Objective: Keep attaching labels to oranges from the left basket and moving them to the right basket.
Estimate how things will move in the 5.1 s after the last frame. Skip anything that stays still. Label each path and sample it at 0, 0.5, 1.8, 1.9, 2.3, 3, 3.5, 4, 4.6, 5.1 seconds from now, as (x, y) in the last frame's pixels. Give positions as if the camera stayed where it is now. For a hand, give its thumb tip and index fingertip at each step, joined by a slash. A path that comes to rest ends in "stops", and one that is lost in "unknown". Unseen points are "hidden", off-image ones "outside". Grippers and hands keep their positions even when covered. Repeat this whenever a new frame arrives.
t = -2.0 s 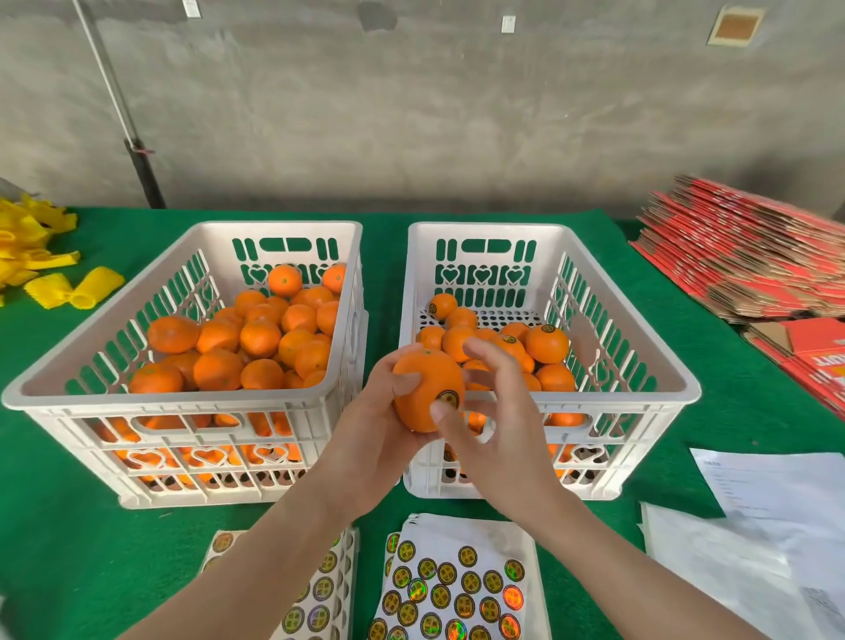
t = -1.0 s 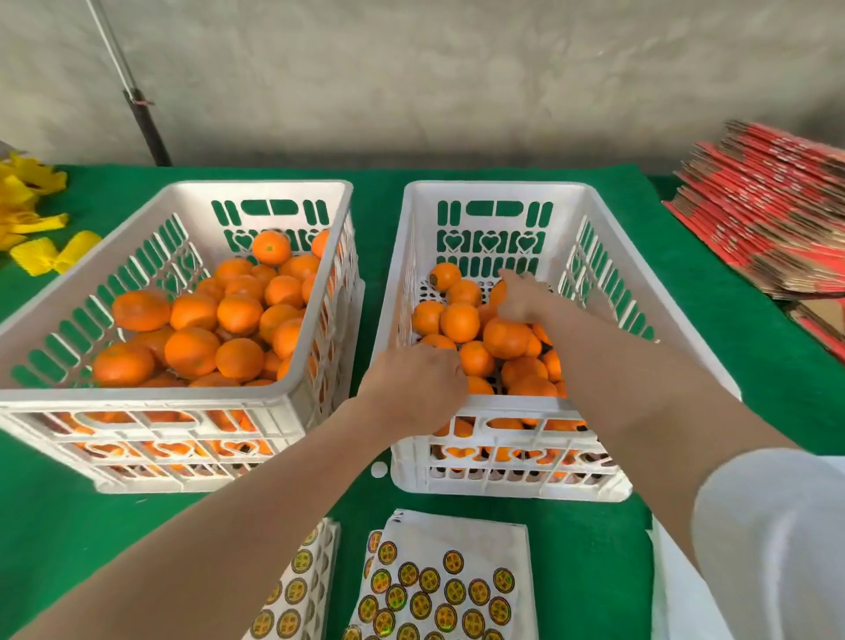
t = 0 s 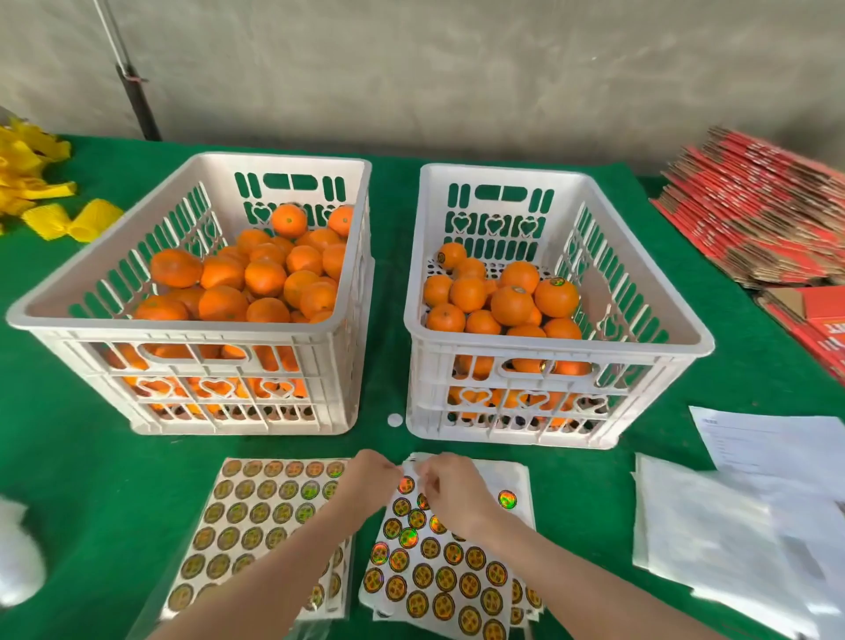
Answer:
orange: hidden hidden hidden (247, 261) (234, 242) (306, 263) (349, 278) (493, 295) (501, 313) (507, 327)
partly used sticker sheet: (438, 554) (437, 550) (457, 502) (457, 502) (457, 502) (457, 502) (457, 502) (457, 502) (457, 502) (462, 551)
left hand: (393, 474)/(391, 487) (402, 469)/(407, 470) unknown
right hand: (434, 478)/(425, 490) (421, 470)/(419, 478) (294, 264)/(279, 232) (292, 266)/(280, 209) (248, 271)/(294, 175) (334, 260)/(337, 273) (358, 259)/(390, 213) (487, 314)/(487, 276) (493, 253)/(489, 233) (462, 476)/(450, 461)

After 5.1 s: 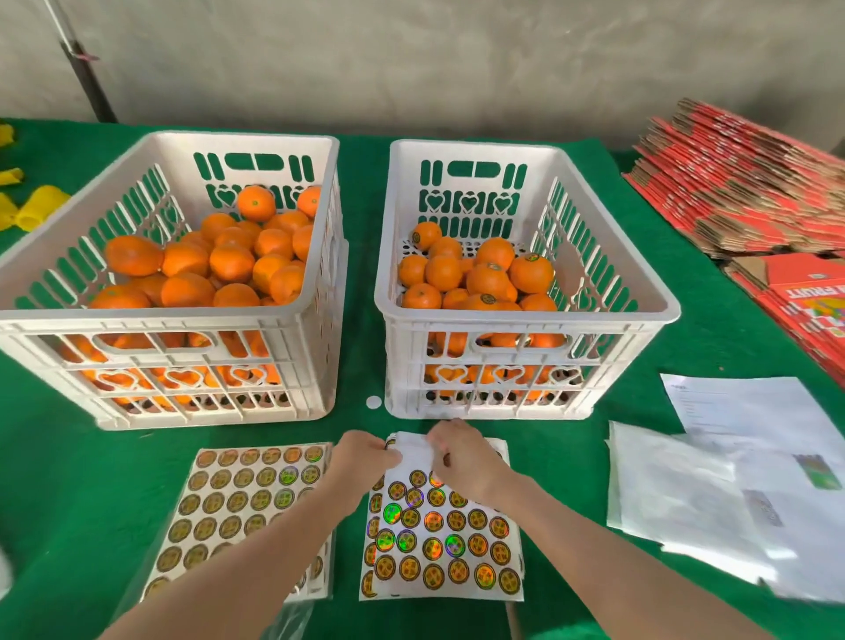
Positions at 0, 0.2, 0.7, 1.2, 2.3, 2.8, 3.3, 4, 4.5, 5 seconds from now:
orange: hidden hidden hidden hidden hidden hidden (239, 233) (273, 237) (324, 253) (477, 225)
partly used sticker sheet: (444, 525) (444, 524) (418, 503) (413, 505) (425, 489) stops
left hand: (393, 458)/(389, 466) (404, 449)/(383, 431) (384, 439)/(390, 421) (398, 443)/(372, 424) (153, 262)/(177, 248) unknown
right hand: (442, 453)/(430, 439) (434, 463)/(426, 435) (442, 430)/(432, 407) (415, 437)/(418, 427) (252, 242)/(233, 190) unknown

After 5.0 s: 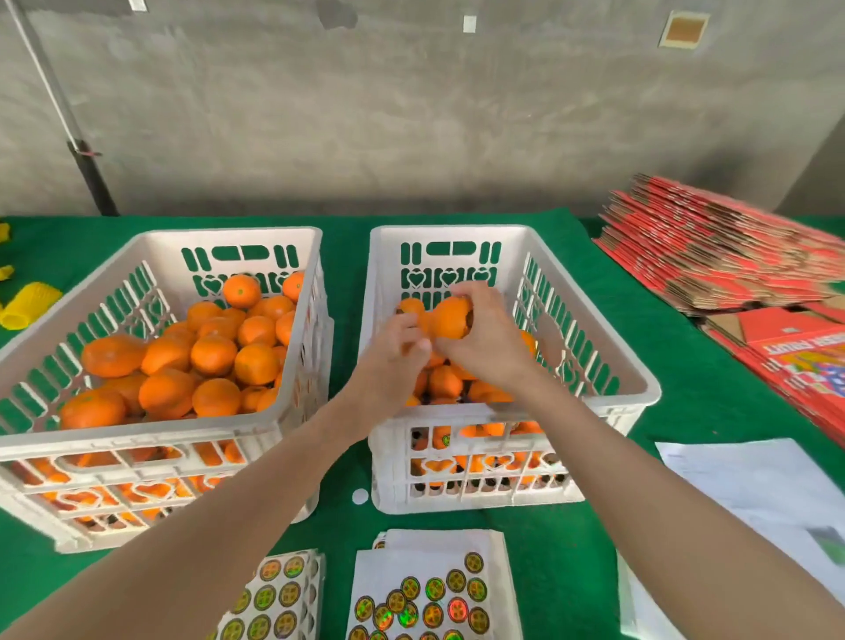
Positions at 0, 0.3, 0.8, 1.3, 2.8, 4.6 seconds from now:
orange: (453, 318) (528, 385) (524, 381) stops
partly used sticker sheet: (420, 602) (420, 602) (420, 602) outside (392, 634) (408, 583)
left hand: (422, 334)/(425, 316) (442, 376)/(456, 376) (414, 380)/(412, 373) (372, 574)/(370, 544) (413, 523)/(418, 530) (226, 383)/(234, 358)
right hand: (431, 342)/(446, 291) (526, 401)/(516, 388) (463, 345)/(456, 340) (445, 577)/(446, 547) (434, 534)/(429, 527) (237, 365)/(211, 324)

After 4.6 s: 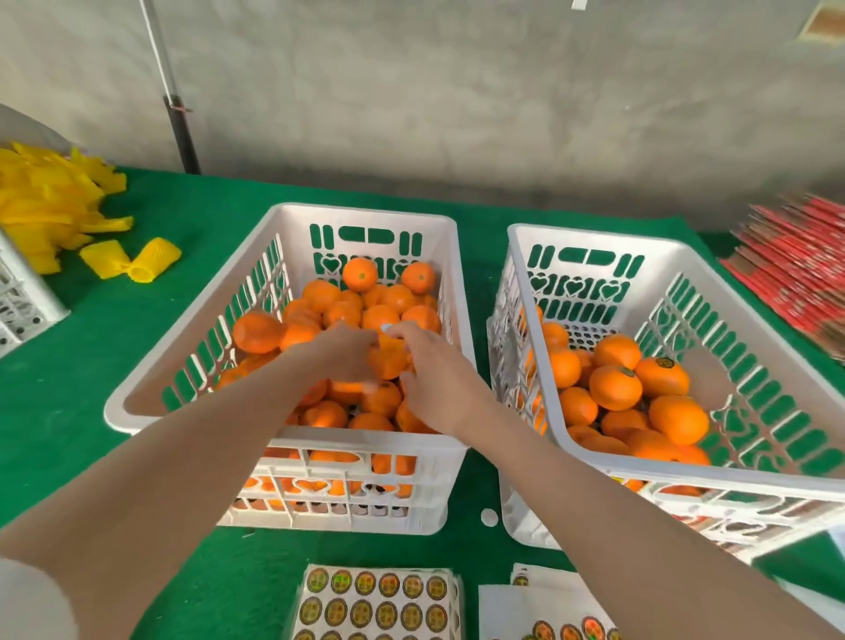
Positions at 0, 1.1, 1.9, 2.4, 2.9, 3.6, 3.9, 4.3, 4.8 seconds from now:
orange: (387, 356) (545, 403) (589, 434) (633, 372) (623, 314) (628, 333) (630, 341) stops
orange: hidden hidden hidden hidden hidden hidden hidden (350, 340) (353, 308)
left hand: (372, 380)/(374, 352) (558, 390)/(548, 356) (608, 410)/(628, 402) (599, 345)/(619, 366) (604, 432)/(576, 420) (632, 343)/(624, 341) (385, 320)/(391, 311) (348, 351)/(346, 323) (357, 329)/(349, 289)
right hand: (405, 370)/(384, 322) (587, 416)/(598, 434) (609, 429)/(620, 434) (627, 409)/(665, 344) (628, 320)/(641, 294) (621, 281)/(626, 251) (427, 309)/(422, 285) (403, 356)/(385, 306) (394, 339)/(393, 267)

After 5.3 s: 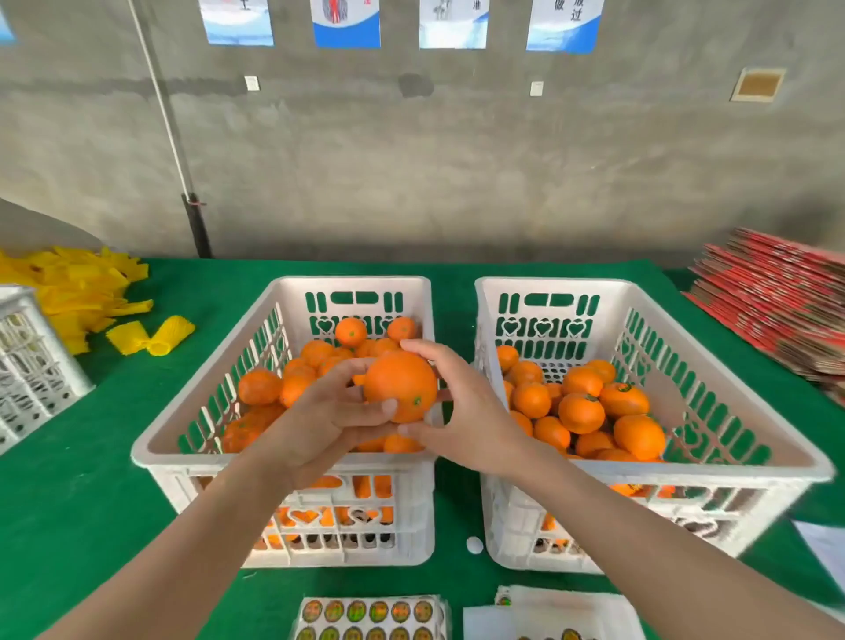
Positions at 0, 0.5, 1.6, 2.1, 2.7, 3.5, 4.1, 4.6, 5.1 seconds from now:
orange: (400, 385) (502, 544) (491, 599) (490, 605) (504, 574) (529, 547) (568, 329) (542, 365) (554, 374)
partly used sticker sheet: (518, 625) (518, 625) outside outside stops
left hand: (403, 401)/(400, 366) (538, 590)/(513, 513) (508, 593)/(493, 582) (521, 608)/(491, 583) (524, 611)/(521, 540) (548, 598)/(525, 510) (544, 418)/(547, 414) (535, 423)/(544, 420) (516, 389)/(517, 380)
right hand: (392, 423)/(398, 340) (516, 553)/(505, 531) (528, 634)/outside (545, 629)/(543, 638) (527, 564)/(543, 580) (535, 605)/(514, 499) (553, 348)/(574, 302) (547, 369)/(554, 336) (514, 554)/(536, 578)

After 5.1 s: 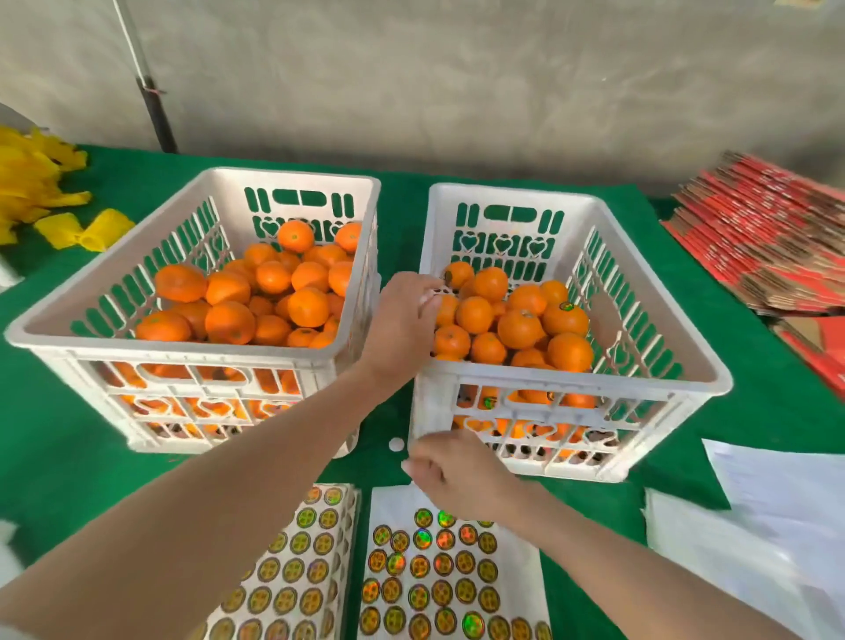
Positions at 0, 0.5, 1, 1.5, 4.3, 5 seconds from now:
orange: (230, 323) (230, 323) (230, 323) (230, 323) (259, 281) (335, 288)
partly used sticker sheet: (433, 567) (438, 567) (440, 551) (439, 553) (455, 498) (455, 498)
left hand: (431, 292)/(436, 284) (405, 514)/(388, 508) (412, 491)/(425, 497) (412, 494)/(423, 495) (244, 268)/(252, 260) (316, 231)/(340, 252)
right hand: (411, 449)/(430, 470) (430, 504)/(440, 509) (442, 498)/(443, 488) (446, 493)/(449, 501) (285, 273)/(282, 267) (323, 272)/(326, 282)

